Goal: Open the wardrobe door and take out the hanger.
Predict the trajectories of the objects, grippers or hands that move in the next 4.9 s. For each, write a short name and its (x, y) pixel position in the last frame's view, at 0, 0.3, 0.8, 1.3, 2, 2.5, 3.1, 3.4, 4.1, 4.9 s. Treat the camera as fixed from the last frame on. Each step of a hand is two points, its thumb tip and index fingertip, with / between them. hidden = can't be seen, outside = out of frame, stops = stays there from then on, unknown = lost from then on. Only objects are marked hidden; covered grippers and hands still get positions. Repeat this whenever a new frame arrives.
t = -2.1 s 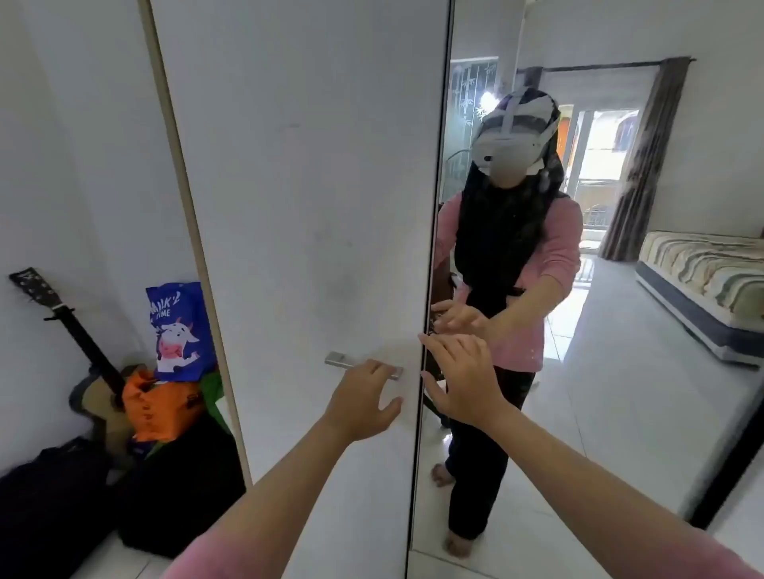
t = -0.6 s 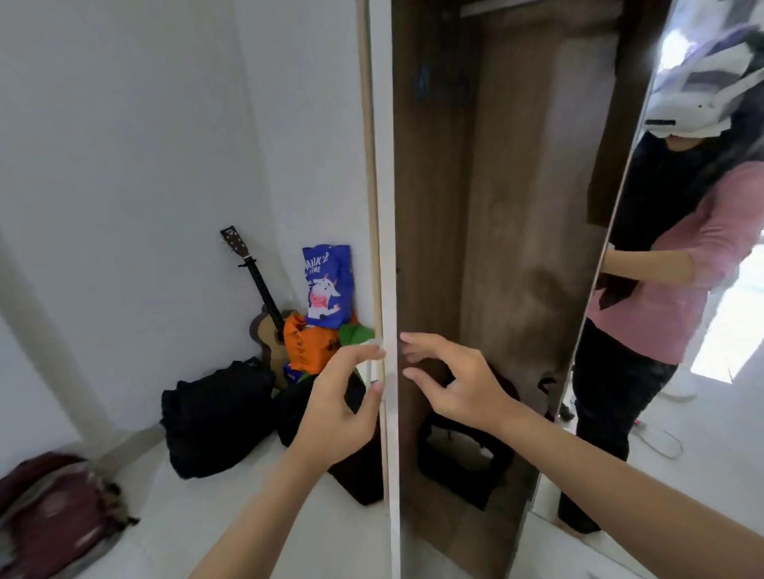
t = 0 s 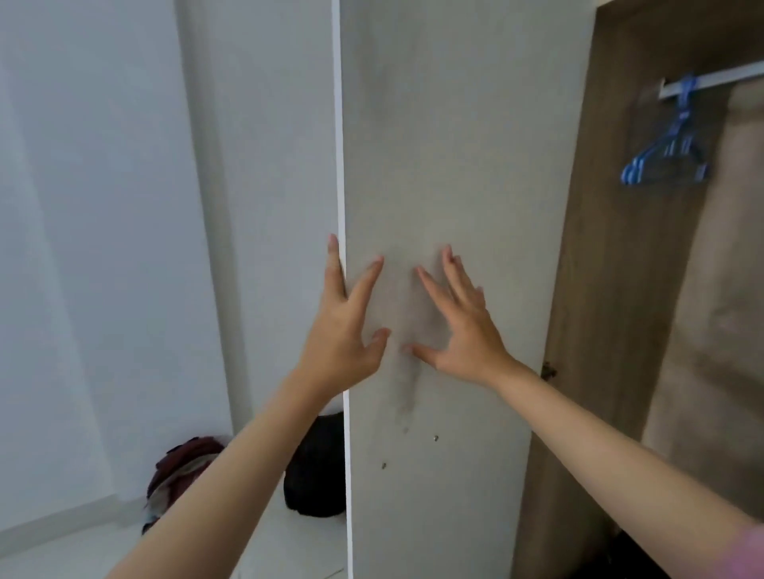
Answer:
white wardrobe door: (448, 269) (437, 253) (437, 258) (375, 161) stops
blue plastic hanger: (677, 155) (677, 155) (677, 155) (677, 155) (677, 155) (737, 136) (735, 140) (746, 124) (733, 154) (77, 379)
left hand: (386, 325)/(375, 256) (367, 316)/(354, 246) (354, 303)/(343, 240) (424, 295)/(409, 244) (634, 187)/(630, 152) (616, 178)/(626, 158) (614, 174)/(628, 155) (620, 163)/(637, 143) (568, 196)/(586, 153) unknown
right hand: (401, 345)/(421, 263) (381, 330)/(405, 249) (371, 315)/(388, 247) (433, 290)/(446, 242) (650, 176)/(691, 134) (639, 187)/(661, 136) (639, 184)/(662, 134) (645, 171)/(676, 117) (584, 215)/(612, 142) outside

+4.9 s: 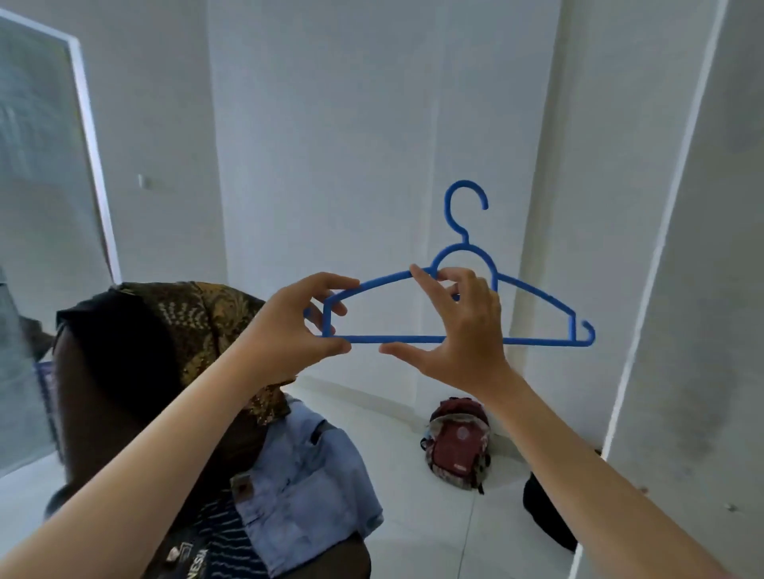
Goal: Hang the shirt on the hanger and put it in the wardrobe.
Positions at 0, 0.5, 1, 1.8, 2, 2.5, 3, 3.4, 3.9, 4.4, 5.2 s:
blue plastic hanger: (460, 298) (335, 298) (297, 303) (262, 280) (261, 284) (257, 286) (239, 287) (247, 283) (238, 287) (235, 289) (227, 289)
brown batik shirt: (215, 328) (215, 328) (215, 328) (215, 328) (225, 334) (225, 333) (225, 343) (226, 332) (225, 335) (216, 345) (209, 355)
left hand: (353, 343)/(362, 283) (262, 337)/(264, 300) (227, 337)/(230, 304) (184, 307)/(172, 294) (189, 312)/(176, 303) (176, 327)/(165, 313) (179, 373)/(175, 358) (166, 309)/(146, 295) (156, 327)/(141, 311) (138, 358)/(122, 340) (122, 377)/(101, 370)
right hand: (382, 340)/(416, 267) (333, 333)/(344, 287) (314, 336)/(316, 292) (284, 300)/(298, 280) (282, 306)/(296, 285) (278, 306)/(289, 289) (259, 309)/(267, 289) (268, 303)/(275, 287) (259, 306)/(265, 291) (257, 306)/(262, 291) (251, 308)/(256, 290)

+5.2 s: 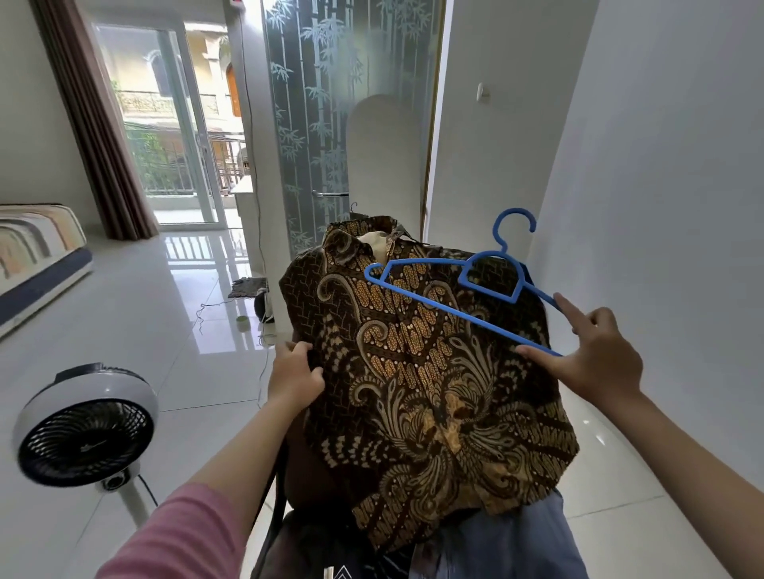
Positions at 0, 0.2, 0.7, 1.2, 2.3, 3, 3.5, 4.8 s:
blue plastic hanger: (487, 296) (482, 288) (497, 284) (458, 277) (485, 206) (465, 215) (402, 197) (470, 207)
brown batik shirt: (430, 382) (432, 379) (428, 366) (429, 371) (467, 380) (449, 408) (400, 392) (433, 407)
left hand: (320, 367)/(309, 344) (344, 297)/(329, 282) (358, 240)/(354, 242) (325, 287)/(329, 262) (451, 181)/(469, 157) (414, 189)/(453, 163) (329, 172)/(365, 134) (407, 188)/(451, 153)
right hand: (518, 355)/(546, 306) (509, 345)/(538, 300) (518, 340)/(551, 303) (488, 332)/(515, 290) (528, 282)/(575, 203) (542, 276)/(578, 240) (471, 303)/(477, 261) (545, 196)/(557, 190)

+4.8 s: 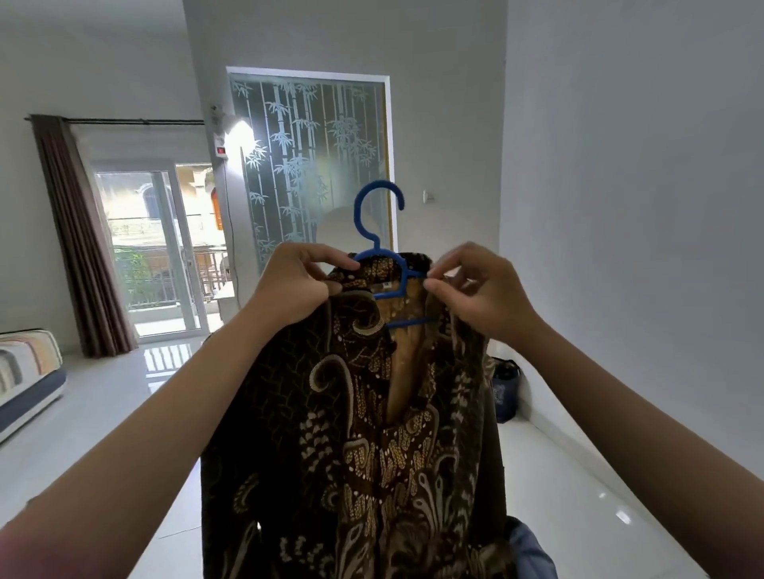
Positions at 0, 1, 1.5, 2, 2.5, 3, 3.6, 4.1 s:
blue plastic hanger: (380, 296) (414, 310) (410, 331) (425, 335) (571, 426) hidden hidden hidden
brown batik shirt: (358, 436) (400, 441) (405, 461) (394, 500) outside outside hidden hidden
left hand: (336, 288)/(360, 265) (323, 302)/(341, 280) (327, 318)/(343, 294) (306, 335)/(316, 321) (221, 443)/(220, 460) outside unknown
right hand: (425, 284)/(432, 279) (406, 268)/(400, 249) (382, 330)/(399, 270) (401, 334)/(416, 271) (539, 409)/(556, 281) unknown

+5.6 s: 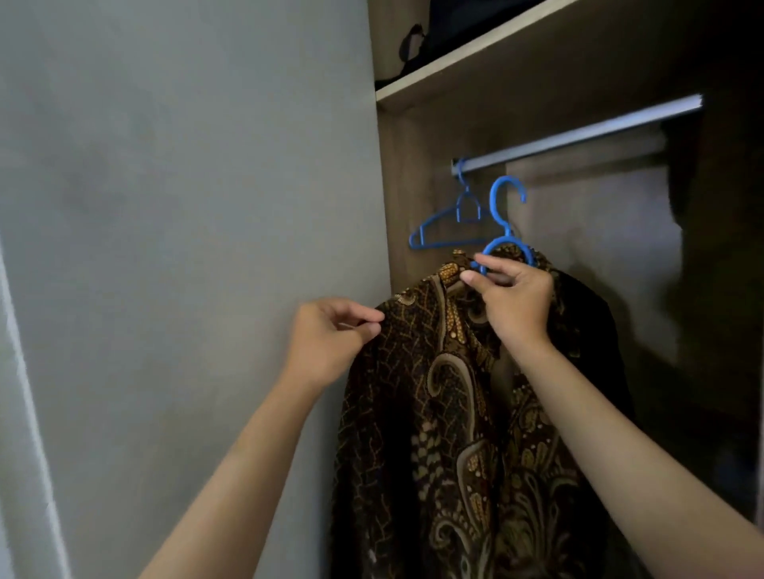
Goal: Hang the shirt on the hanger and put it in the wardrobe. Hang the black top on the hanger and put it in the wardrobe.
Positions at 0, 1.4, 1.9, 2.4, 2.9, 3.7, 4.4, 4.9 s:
blue plastic hanger: (507, 281) (538, 203) (539, 208) (539, 208) (539, 208) (539, 208) (539, 208) hidden
blue plastic hanger: (468, 220) (468, 220) (460, 218) (462, 212) (462, 195) (407, 214) (326, 463) hidden
brown batik shirt: (472, 430) (521, 302) (527, 303) (527, 303) (527, 303) (527, 303) (527, 303) hidden
left hand: (380, 326)/(385, 317) (459, 244)/(458, 239) (419, 243)/(415, 235) (413, 233)/(413, 224) (408, 204)/(403, 198) (308, 231)/(316, 226) outside unknown
right hand: (463, 271)/(477, 251) (513, 208)/(520, 193) (452, 197)/(449, 185) (449, 209)/(446, 203) (445, 186)/(444, 178) (385, 206)/(382, 187) (249, 402)/(245, 380) unknown

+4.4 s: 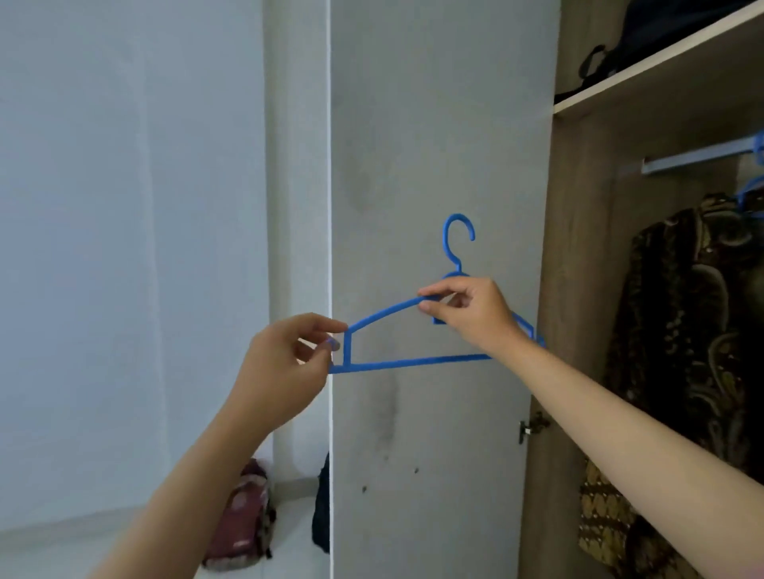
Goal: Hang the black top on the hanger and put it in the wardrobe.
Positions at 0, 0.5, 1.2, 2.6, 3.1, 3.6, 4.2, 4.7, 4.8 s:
blue plastic hanger: (448, 321) (135, 535) outside outside outside outside outside outside outside
left hand: (327, 342)/(349, 332) outside unknown
right hand: (420, 309)/(421, 295) (87, 541)/(85, 494) outside outside outside outside outside outside outside

